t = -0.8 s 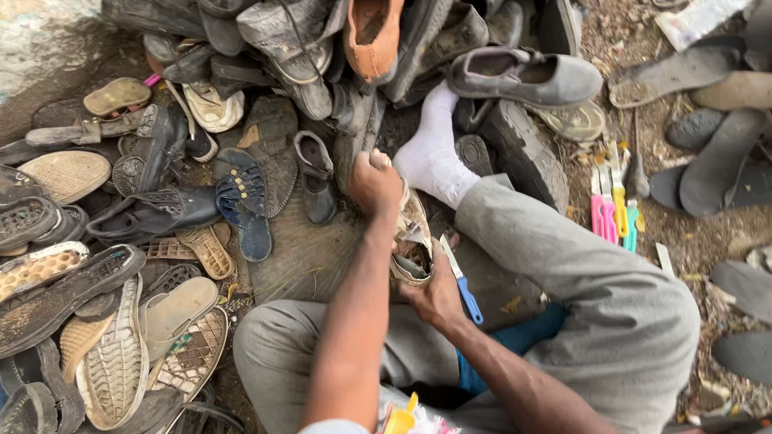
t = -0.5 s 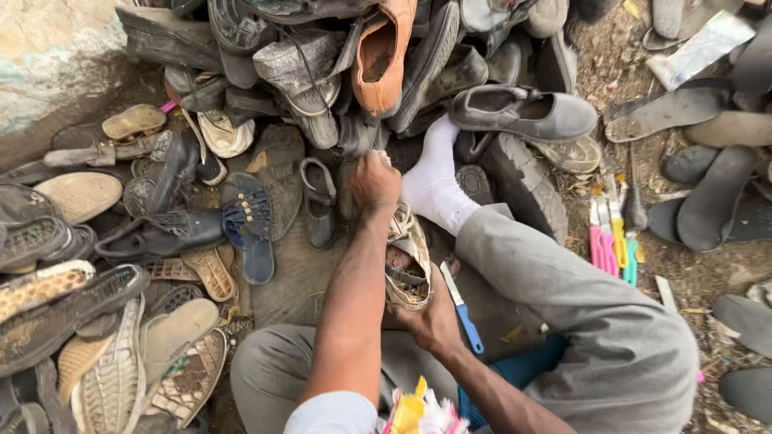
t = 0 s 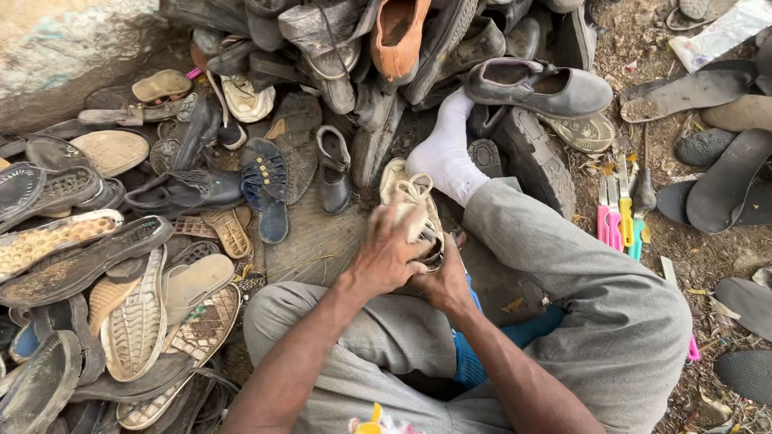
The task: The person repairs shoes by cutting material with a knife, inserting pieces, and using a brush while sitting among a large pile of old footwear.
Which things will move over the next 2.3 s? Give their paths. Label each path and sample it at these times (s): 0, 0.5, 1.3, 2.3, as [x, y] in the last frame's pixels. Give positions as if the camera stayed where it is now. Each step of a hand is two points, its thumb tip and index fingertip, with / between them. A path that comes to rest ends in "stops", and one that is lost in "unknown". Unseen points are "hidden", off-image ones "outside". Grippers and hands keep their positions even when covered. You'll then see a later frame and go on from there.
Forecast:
worn beige lace-up sneaker: [413, 215] [408, 229] [386, 202] [377, 159]
left hand: [425, 268]/[423, 248] [401, 228]/[400, 231] [363, 232]/[347, 204] [383, 117]/[373, 116]
right hand: [404, 269]/[425, 229] [412, 265]/[409, 244] [373, 230]/[410, 191] [359, 176]/[386, 131]

